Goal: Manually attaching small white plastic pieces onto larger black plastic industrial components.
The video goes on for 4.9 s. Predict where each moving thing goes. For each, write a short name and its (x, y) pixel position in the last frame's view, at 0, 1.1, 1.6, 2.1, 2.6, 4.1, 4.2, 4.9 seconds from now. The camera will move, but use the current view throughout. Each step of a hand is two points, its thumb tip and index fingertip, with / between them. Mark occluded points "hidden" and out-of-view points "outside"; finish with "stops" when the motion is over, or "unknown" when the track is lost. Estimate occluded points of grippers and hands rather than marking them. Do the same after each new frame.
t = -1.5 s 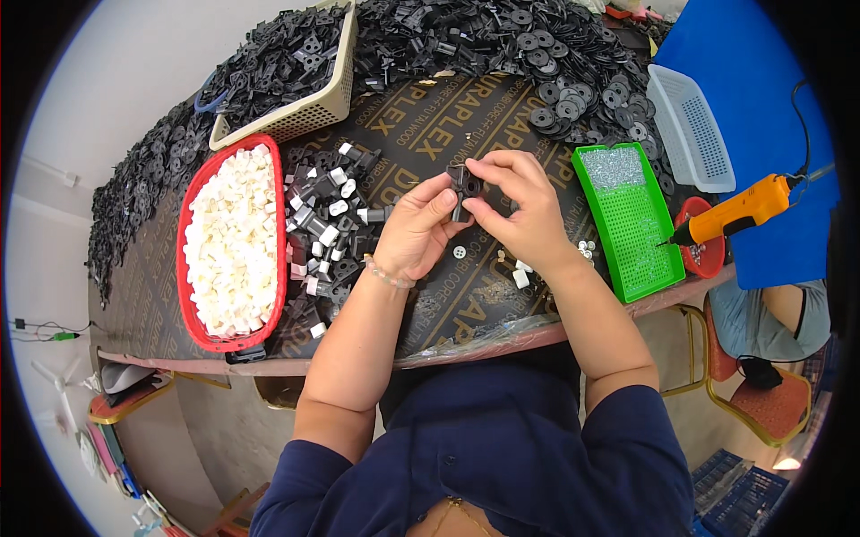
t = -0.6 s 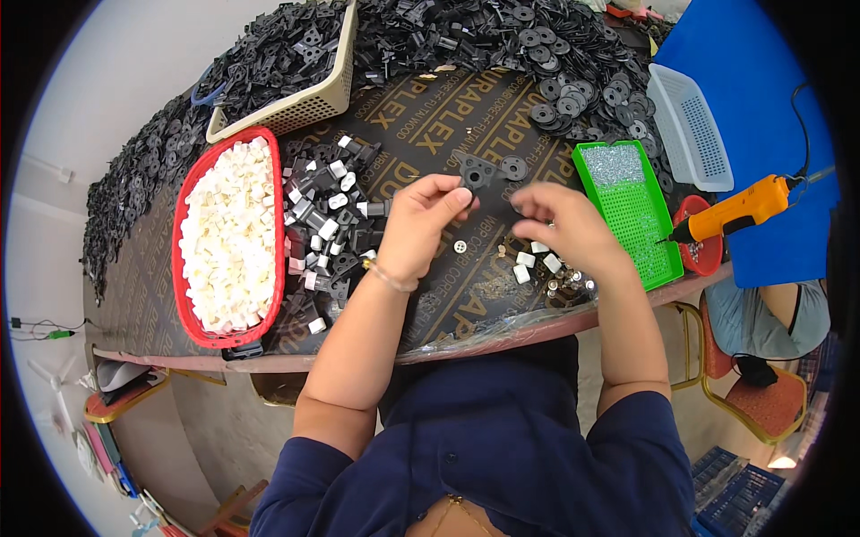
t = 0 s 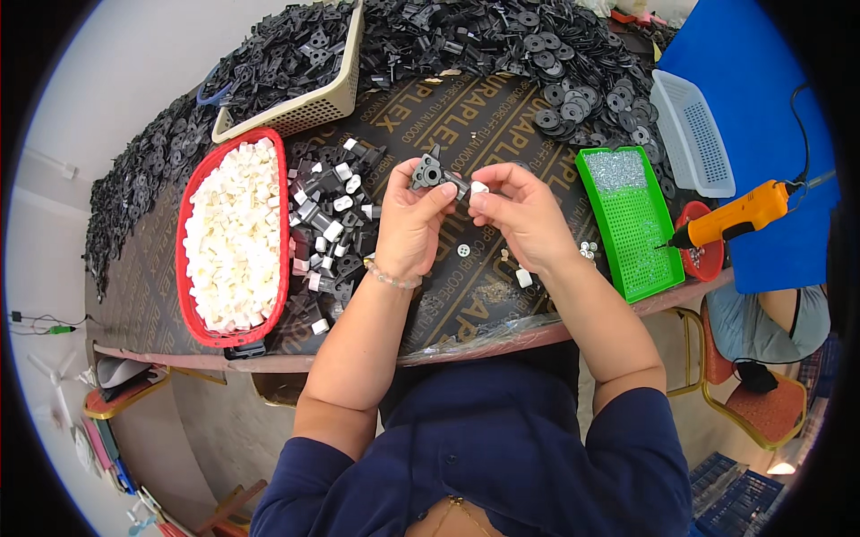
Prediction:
black plastic bracket: (445, 180) (363, 155) hidden hidden hidden hidden hidden hidden
black triangular plate: (427, 172) (356, 151) hidden hidden hidden hidden hidden hidden
handful of black plastic plates: hidden hidden hidden (289, 62) (290, 66) (549, 205) stops
handful of black plastic brackets: hidden hidden hidden hidden hidden (480, 53) (471, 40) (454, 118)
left hand: (450, 186)/(428, 157) (328, 198)/(294, 161) (312, 245)/(302, 210) (432, 247)/(433, 236) (452, 257)/(452, 249) (491, 239)/(483, 220) (488, 234)/(481, 217) (463, 203)/(458, 184)
right hand: (479, 193)/(474, 175) (359, 193)/(362, 141) (336, 91)/(340, 46) (298, 113)/(295, 64) (304, 76)/(296, 59) (482, 90)/(480, 33) (461, 69)/(459, 16) (462, 150)/(445, 105)

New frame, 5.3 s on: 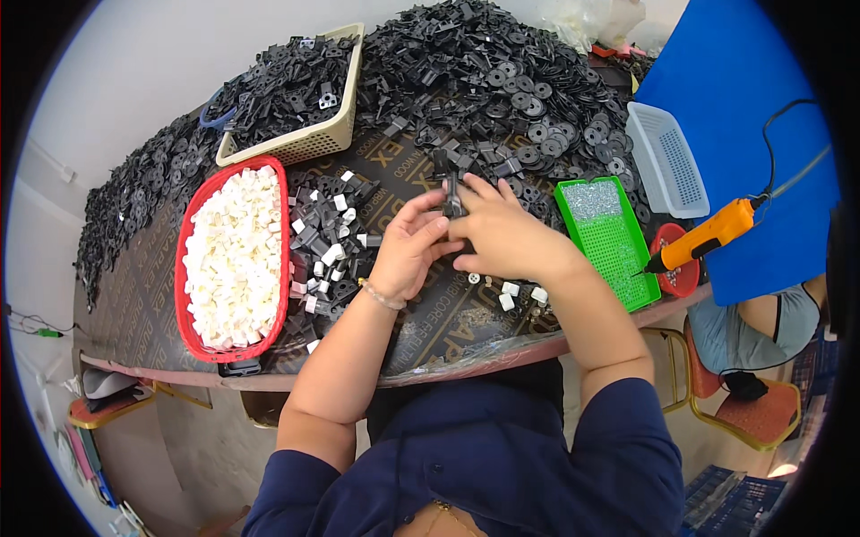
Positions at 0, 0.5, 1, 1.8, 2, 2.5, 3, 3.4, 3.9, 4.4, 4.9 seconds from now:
black plastic bracket: (453, 201) (427, 191) (431, 224) (411, 204) (419, 203) (435, 223) (449, 214) (449, 215) (435, 204) (409, 197) (407, 201)
black triangular plate: hidden hidden (480, 185) (449, 198) (451, 199) (443, 210) (457, 209) (456, 211) (431, 187) (395, 187) (391, 197)
small white plastic cap: (507, 302) (507, 302) (507, 302) (507, 302) (507, 302) (507, 302) (507, 302) (507, 302) (508, 303) (444, 195) (434, 212)
left hand: (438, 217)/(436, 191) (425, 216)/(420, 199) (419, 218)/(428, 205) (424, 211)/(396, 176) (416, 204)/(420, 185) (424, 211)/(433, 206) (447, 229)/(446, 218) (453, 234)/(448, 231) (431, 215)/(436, 211) (407, 206)/(414, 198) (416, 208)/(423, 206)
right hand: (465, 262)/(453, 237) (498, 200)/(505, 193) (490, 202)/(486, 182) (459, 208)/(455, 183) (464, 208)/(456, 175) (456, 218)/(444, 191) (466, 202)/(464, 200) (464, 206)/(466, 208) (499, 320)/(510, 298) (445, 202)/(435, 185) (435, 218)/(433, 204)

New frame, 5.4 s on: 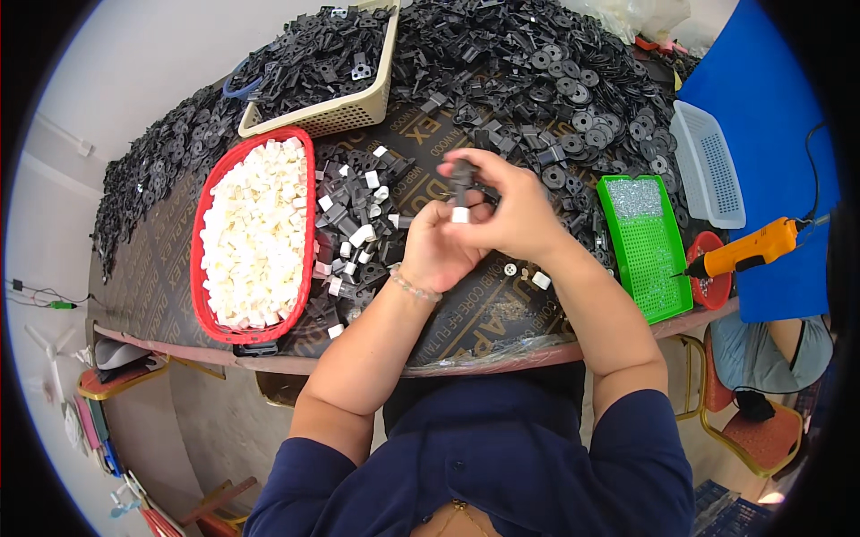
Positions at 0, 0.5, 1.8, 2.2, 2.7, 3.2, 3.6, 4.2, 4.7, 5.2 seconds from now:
black plastic bracket: (462, 188) (321, 155) hidden hidden hidden hidden hidden hidden hidden hidden
black triangular plate: (462, 172) (325, 146) hidden hidden hidden hidden hidden hidden hidden hidden
small white plastic cap: (460, 215) (306, 173) (322, 181) stops
black triangular plate: hidden hidden (573, 241) (529, 173) (498, 189) (496, 186) (494, 193) (489, 194) (489, 188) (490, 180)
left hand: (456, 197)/(479, 198) (437, 187)/(461, 188) (465, 203)/(466, 175) (462, 197)/(464, 176) (470, 202)/(475, 188) (481, 213)/(480, 187) (485, 216)/(485, 201) (478, 209)/(474, 182) (480, 210)/(477, 168) (481, 217)/(469, 164)
right hand: (454, 228)/(451, 158) (306, 188)/(331, 129) (566, 262)/(569, 233) (534, 186)/(535, 166) (507, 205)/(494, 167) (502, 200)/(498, 162) (500, 195)/(501, 189) (487, 209)/(491, 184) (495, 204)/(489, 179) (501, 219)/(494, 161)

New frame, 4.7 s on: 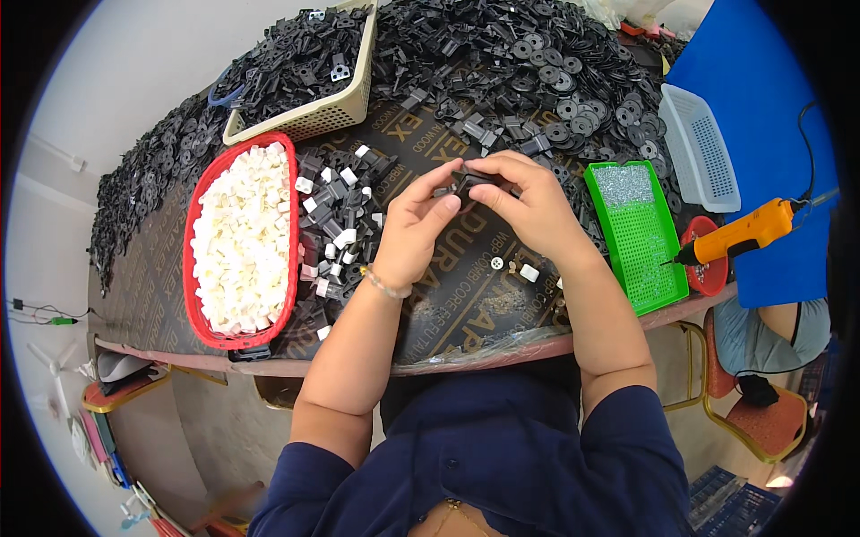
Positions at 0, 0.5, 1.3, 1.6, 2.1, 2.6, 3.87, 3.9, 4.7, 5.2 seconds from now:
black plastic bracket: (457, 185) (466, 187) (456, 186) (469, 192) (454, 187) (449, 187) (391, 154) (369, 162) hidden hidden
black triangular plate: (469, 183) (470, 174) (470, 183) (477, 189) (454, 177) (428, 180) (391, 142) (369, 149) hidden hidden
small white plastic cap: (529, 273) (529, 273) (529, 273) (529, 273) (529, 269) (481, 204) (386, 174) (365, 182) hidden hidden
left hand: (461, 205)/(457, 162) (462, 212)/(449, 159) (463, 210)/(453, 159) (468, 209)/(465, 182) (443, 196)/(443, 179) (450, 198)/(432, 163) (403, 177)/(443, 162) (400, 177)/(440, 163) (438, 187)/(454, 181) (459, 195)/(464, 180)
right hand: (476, 198)/(469, 173) (482, 213)/(473, 155) (474, 220)/(466, 160) (486, 182)/(486, 181) (528, 278)/(537, 262) (480, 207)/(479, 192) (375, 203)/(387, 142) (358, 207)/(372, 147) (522, 137)/(513, 120) (527, 163)/(515, 125)

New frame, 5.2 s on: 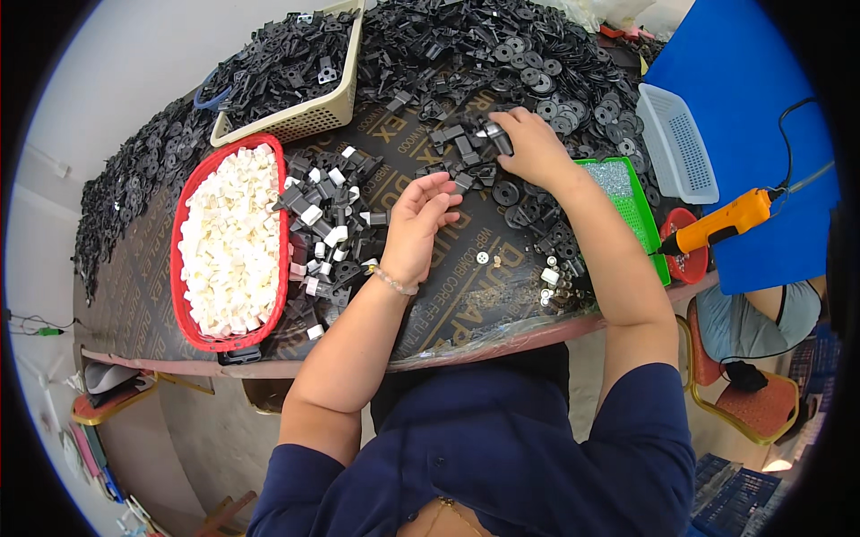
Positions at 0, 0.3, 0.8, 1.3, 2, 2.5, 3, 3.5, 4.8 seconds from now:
black plastic bracket: (499, 138) (445, 195) (447, 195) (450, 195) (477, 215) (488, 230) (454, 207) hidden (432, 183)
black triangular plate: hidden hidden (501, 186) (464, 181) (482, 210) (495, 222) (441, 195) hidden (410, 179)
left hand: (442, 192)/(447, 178) (443, 190)/(447, 166) (442, 192)/(442, 169) (444, 194)/(449, 176) (482, 235)/(475, 218) (496, 248)/(492, 221) (446, 198)/(442, 187) (449, 203)/(454, 187) (421, 184)/(412, 168)
right hand: (507, 161)/(495, 125) (475, 217)/(464, 162) (499, 196)/(502, 162) (454, 194)/(465, 169) (486, 207)/(484, 202) (502, 223)/(505, 214) (467, 157)/(461, 134) (261, 249)/(256, 244) (463, 186)/(455, 175)

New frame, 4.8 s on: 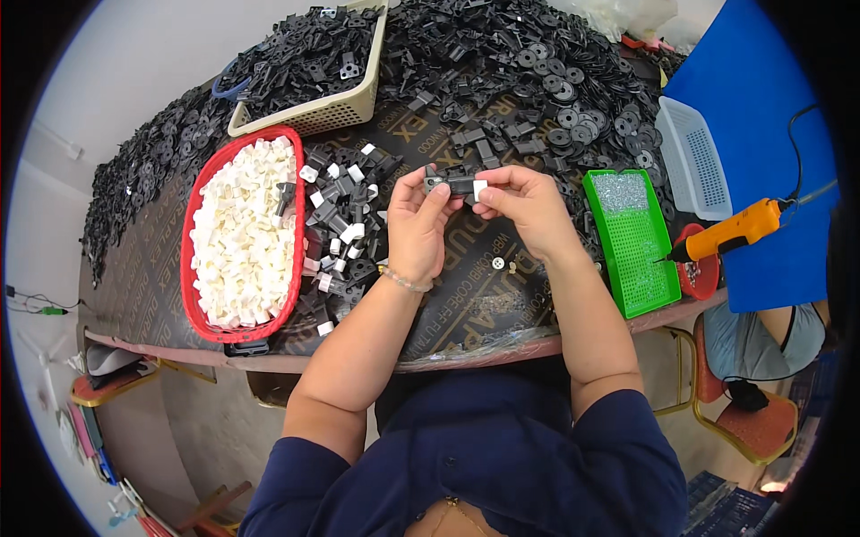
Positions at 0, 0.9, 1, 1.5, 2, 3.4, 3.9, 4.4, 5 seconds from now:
black plastic bracket: (453, 185) (457, 187) (460, 191) (377, 151) hidden hidden hidden hidden hidden
black triangular plate: (431, 180) (436, 180) (440, 181) (380, 137) hidden hidden hidden hidden hidden
small white plastic cap: (480, 189) (484, 188) (487, 195) (372, 171) hidden hidden hidden hidden hidden
black plastic bracket: hidden hidden hidden hidden (460, 138) (475, 211) (475, 213) (478, 217) (490, 209)
left hand: (442, 187)/(434, 169) (447, 190)/(434, 166) (450, 190)/(435, 158) (425, 177)/(454, 173) (428, 179)/(449, 175) (472, 207)/(481, 189) (466, 203)/(468, 191) (468, 204)/(473, 195) (489, 225)/(490, 207)
right hand: (484, 190)/(476, 179) (486, 195)/(484, 174) (486, 208)/(480, 177) (361, 194)/(379, 128) (462, 147)/(460, 128) (503, 224)/(493, 188) (490, 223)/(492, 185) (492, 224)/(492, 183) (512, 209)/(504, 194)

